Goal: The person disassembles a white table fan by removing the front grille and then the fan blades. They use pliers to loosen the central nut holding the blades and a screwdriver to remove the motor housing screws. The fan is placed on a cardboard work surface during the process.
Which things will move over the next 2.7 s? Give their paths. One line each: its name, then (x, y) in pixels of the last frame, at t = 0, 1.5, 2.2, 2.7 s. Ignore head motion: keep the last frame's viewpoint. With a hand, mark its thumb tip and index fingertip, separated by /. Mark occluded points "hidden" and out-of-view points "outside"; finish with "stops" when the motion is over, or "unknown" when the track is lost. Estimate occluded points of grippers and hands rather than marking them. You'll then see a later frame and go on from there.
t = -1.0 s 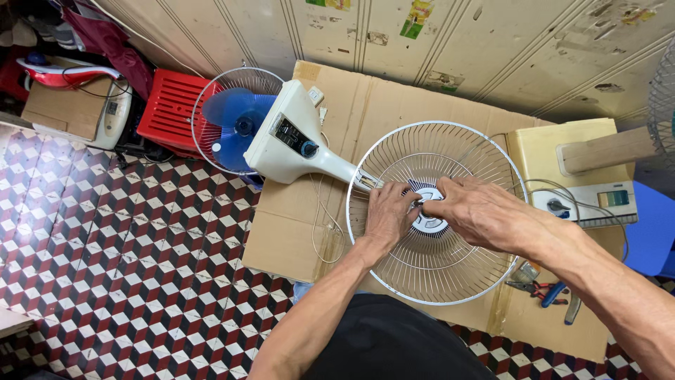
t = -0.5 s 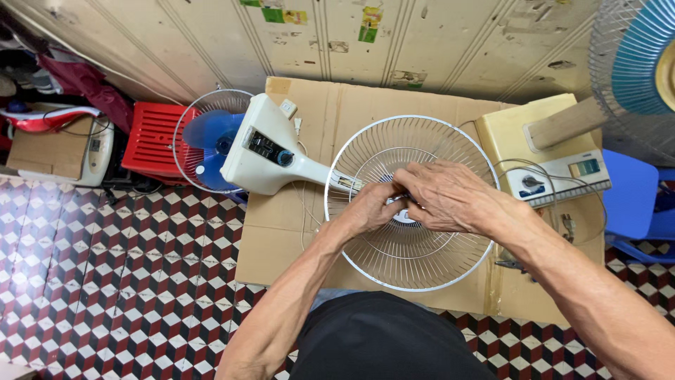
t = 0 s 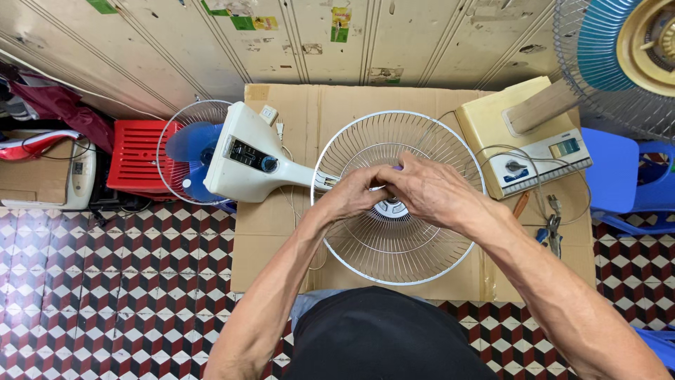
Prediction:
left hand: (393, 193)/(398, 173) (385, 193)/(389, 185) stops
right hand: (392, 190)/(384, 175) (385, 194)/(378, 175) (378, 178)/(394, 170) (376, 183)/(390, 172)

